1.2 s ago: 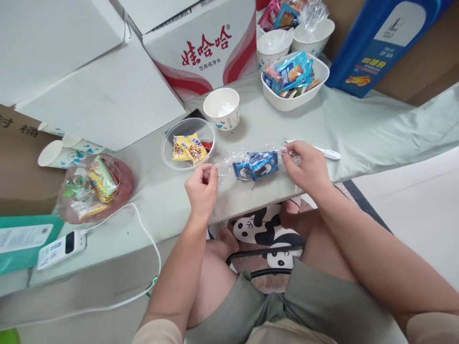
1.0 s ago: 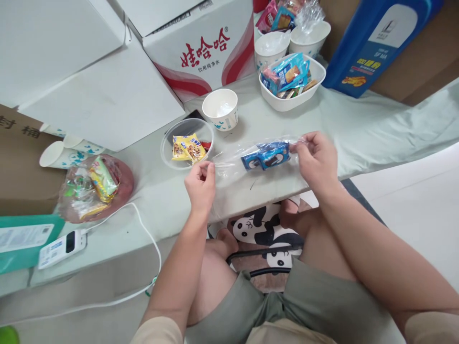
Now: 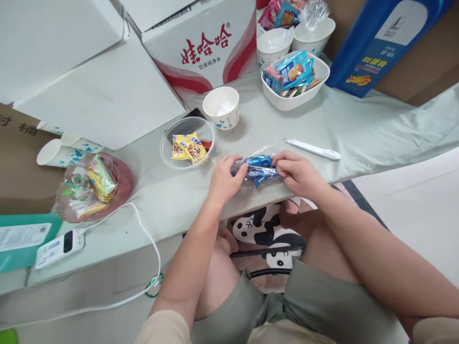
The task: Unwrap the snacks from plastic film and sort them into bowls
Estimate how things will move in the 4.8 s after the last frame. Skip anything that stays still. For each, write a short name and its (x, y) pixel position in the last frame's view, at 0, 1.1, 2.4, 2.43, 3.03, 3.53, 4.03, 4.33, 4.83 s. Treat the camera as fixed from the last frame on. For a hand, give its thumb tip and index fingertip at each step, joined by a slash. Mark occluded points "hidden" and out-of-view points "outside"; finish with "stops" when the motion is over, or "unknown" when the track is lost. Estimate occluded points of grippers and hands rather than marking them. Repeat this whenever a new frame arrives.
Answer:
blue snack packets: (258, 168) (257, 169) (269, 147) (270, 147) (285, 131) (261, 89) (184, 133) (179, 141) (191, 147)
clear plastic film: (257, 169) (252, 160) (252, 175) (253, 175) (262, 177) (255, 183) (252, 184) stops
left hand: (244, 165)/(243, 160) (256, 196)/(260, 188) (246, 174)/(251, 170) (245, 172)/(249, 167) (270, 208)/(264, 179) (260, 222)/(251, 205) (259, 222)/(253, 204) (259, 220)/(252, 203) (254, 218)/(248, 201)
right hand: (285, 175)/(284, 179) (275, 172)/(260, 168) (269, 140)/(273, 143) (271, 138)/(274, 141) (287, 120)/(290, 132) (265, 63)/(269, 86) (175, 110)/(185, 118) (156, 100)/(172, 122) (198, 136)/(208, 133)

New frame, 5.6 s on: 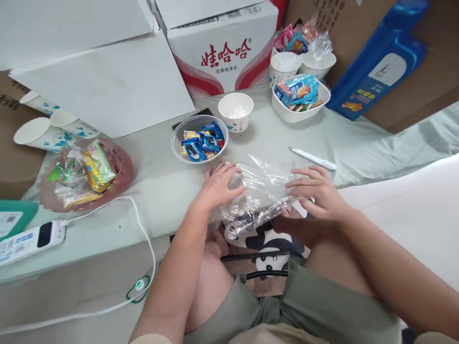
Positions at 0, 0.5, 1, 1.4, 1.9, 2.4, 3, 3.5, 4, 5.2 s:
clear plastic film: (258, 194) (258, 193) (257, 197) (253, 190) (265, 192) (260, 185) (258, 186) (262, 183) (284, 217) (289, 179)
left hand: (242, 189)/(242, 176) (231, 190)/(237, 178) (236, 217)/(234, 193) (235, 203)/(233, 186) (244, 227)/(240, 209) (223, 189)/(221, 196) (224, 181)/(219, 192) (223, 179)/(217, 186) (237, 201)/(238, 191) (272, 202)/(260, 201)
right hand: (296, 196)/(288, 199) (302, 188)/(285, 180) (305, 198)/(291, 194) (291, 209)/(291, 211) (304, 191)/(321, 196) (294, 188)/(304, 189) (298, 177)/(300, 164) (261, 209)/(249, 189) (286, 207)/(289, 212) unknown

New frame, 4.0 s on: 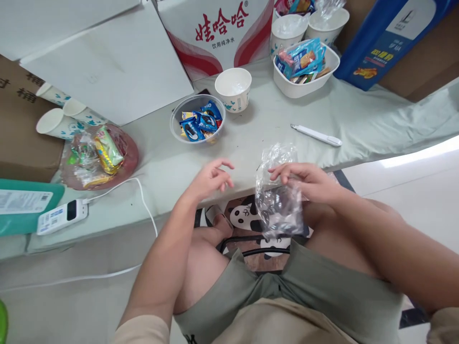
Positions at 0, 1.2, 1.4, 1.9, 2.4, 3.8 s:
clear plastic film: (278, 191) (284, 153) (279, 154) (276, 157) (278, 158) (274, 184)
left hand: (232, 177)/(234, 169) (265, 177)/(255, 177) (270, 176)/(259, 181) (258, 166)/(246, 176) (259, 167)/(249, 172) (262, 168)/(258, 156)

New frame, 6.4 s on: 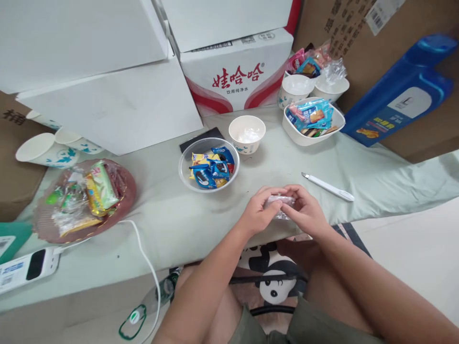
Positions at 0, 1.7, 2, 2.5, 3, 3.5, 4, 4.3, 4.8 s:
red and yellow snack sticks: (102, 189) (90, 193) (162, 195) (265, 199) (265, 193) (270, 200) (270, 194) (267, 191) (268, 184)
clear plastic film: (102, 189) (89, 191) (161, 193) (265, 197) (264, 190) (269, 197) (268, 191) (266, 186) (267, 182)
white pen-shaped knife: (328, 186) (328, 186) (328, 186) (328, 186) (326, 183) (287, 194) (298, 185) (290, 201) (299, 212)
left hand: (281, 202)/(285, 192) (253, 224)/(255, 207) (236, 224)/(234, 231) (277, 210)/(276, 197) (269, 185)/(251, 171) (265, 187)/(262, 182) (274, 208)/(267, 196) (277, 210)/(270, 199) (281, 205)/(262, 173)
right hand: (278, 203)/(281, 194) (91, 202)/(82, 172) unknown

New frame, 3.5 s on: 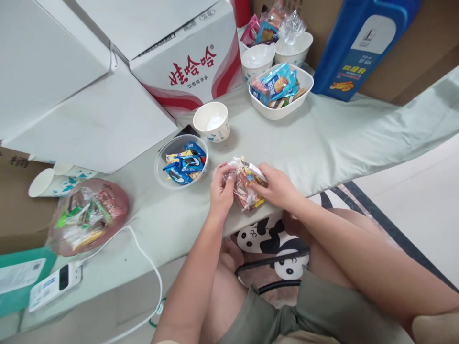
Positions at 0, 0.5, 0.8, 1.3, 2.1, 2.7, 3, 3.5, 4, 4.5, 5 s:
red and yellow snack sticks: (245, 184) (243, 179) (242, 176) (239, 169) (259, 177) (254, 180) (259, 186) (254, 188) (245, 189) (257, 184) (246, 193)
clear plastic film: (244, 182) (241, 176) (240, 172) (239, 167) (260, 175) (251, 180) (259, 188) (252, 190) (253, 188) (255, 183) (240, 199)
white pen-shaped knife: (260, 175) (264, 164) (259, 182) (269, 190) (300, 155) (307, 156) stops
left hand: (234, 173)/(233, 169) (252, 192)/(241, 181) (255, 193)/(243, 183) (256, 187)/(228, 160) (253, 183)/(235, 163) (217, 183)/(212, 170) (210, 194)/(204, 183) (227, 196)/(230, 198) (215, 169)/(216, 162) (253, 202)/(255, 196) (252, 222)/(251, 225)
right hand: (250, 187)/(255, 183) (260, 168)/(256, 175) (250, 174)/(255, 189) (254, 180)/(263, 195) (297, 158)/(295, 148) (291, 168)/(280, 172) (314, 162)/(304, 164) (276, 179)/(271, 181) (258, 185)/(245, 181) (266, 196)/(255, 190) (257, 204)/(235, 180)

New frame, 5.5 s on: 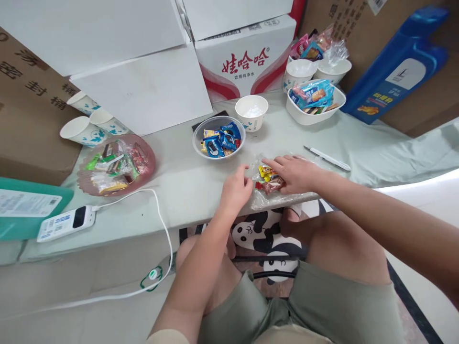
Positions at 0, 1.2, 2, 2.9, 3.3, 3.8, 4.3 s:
red and yellow snack sticks: (270, 178) (201, 112) (210, 131) stops
clear plastic film: (270, 187) (261, 185) (259, 180) (290, 177) (287, 166) (278, 179) (282, 181)
left hand: (247, 180)/(249, 169) (234, 181)/(242, 178) (237, 178)/(241, 181) (263, 156)/(255, 162) (251, 146)/(245, 155) (247, 163)/(239, 161) (238, 168)/(233, 165)
right hand: (279, 186)/(262, 163) (208, 132)/(193, 111) (257, 142)/(259, 119) (323, 157)/(334, 138) (320, 155)/(317, 159) (309, 167)/(303, 166) (323, 164)/(326, 164)

